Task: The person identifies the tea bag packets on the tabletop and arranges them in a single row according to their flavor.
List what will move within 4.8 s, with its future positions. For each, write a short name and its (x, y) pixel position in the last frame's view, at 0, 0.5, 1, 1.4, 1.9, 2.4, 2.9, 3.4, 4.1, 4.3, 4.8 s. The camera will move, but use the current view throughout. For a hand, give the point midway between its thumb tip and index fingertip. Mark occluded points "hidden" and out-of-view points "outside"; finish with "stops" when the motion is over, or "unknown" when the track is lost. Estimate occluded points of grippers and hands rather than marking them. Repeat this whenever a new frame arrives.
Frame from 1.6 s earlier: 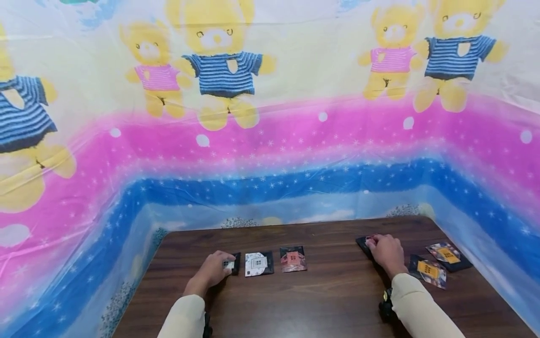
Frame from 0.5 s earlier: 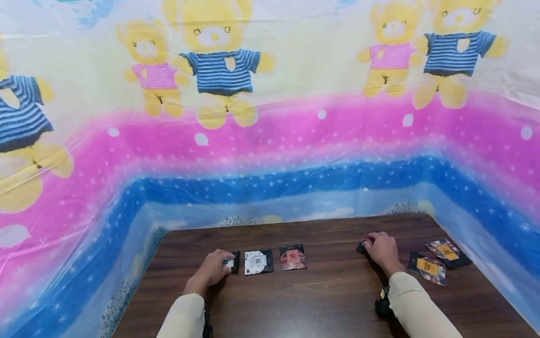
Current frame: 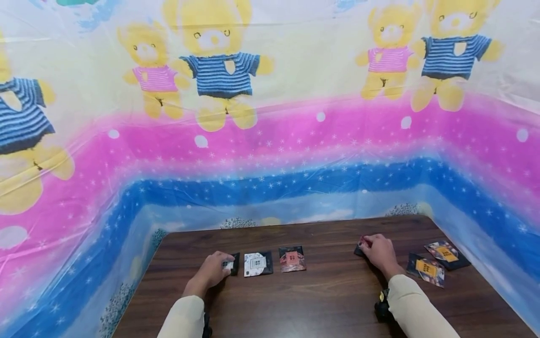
red and black tea bag packet: (365, 247) (359, 247) (355, 249) (350, 250) (345, 251) (341, 252) (335, 252) (331, 253) (327, 254) stops
right hand: (354, 238) (346, 238) (342, 239) (338, 240) (333, 242) (328, 243) (323, 243) (317, 244) (313, 246) stops

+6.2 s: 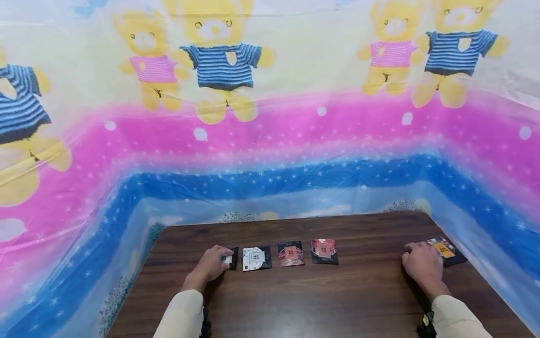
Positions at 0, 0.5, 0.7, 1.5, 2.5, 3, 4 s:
orange and black tea bag packet: (421, 263) (424, 264) (424, 263) (416, 260) (400, 256) (393, 255) (380, 253)
right hand: (393, 247) (400, 253) (400, 253) (392, 252) (377, 249) (370, 248) (358, 247)

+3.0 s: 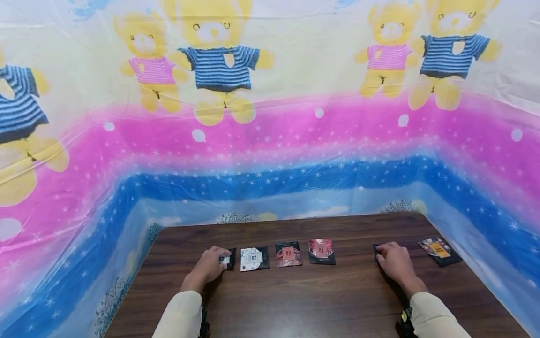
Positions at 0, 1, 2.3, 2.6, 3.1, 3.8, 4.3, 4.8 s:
orange and black tea bag packet: (390, 255) (377, 253) (356, 251) stops
right hand: (367, 249) (355, 247) (335, 245) (336, 243) (368, 234) (417, 249) stops

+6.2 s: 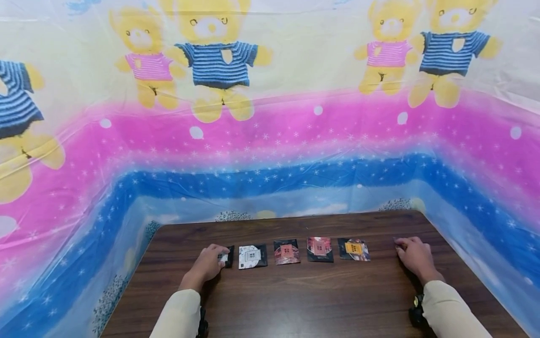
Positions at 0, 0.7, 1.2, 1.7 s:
orange and black tea bag packet: (412, 251) (399, 250) (391, 250) hidden
right hand: (386, 242) (374, 242) (367, 242) unknown

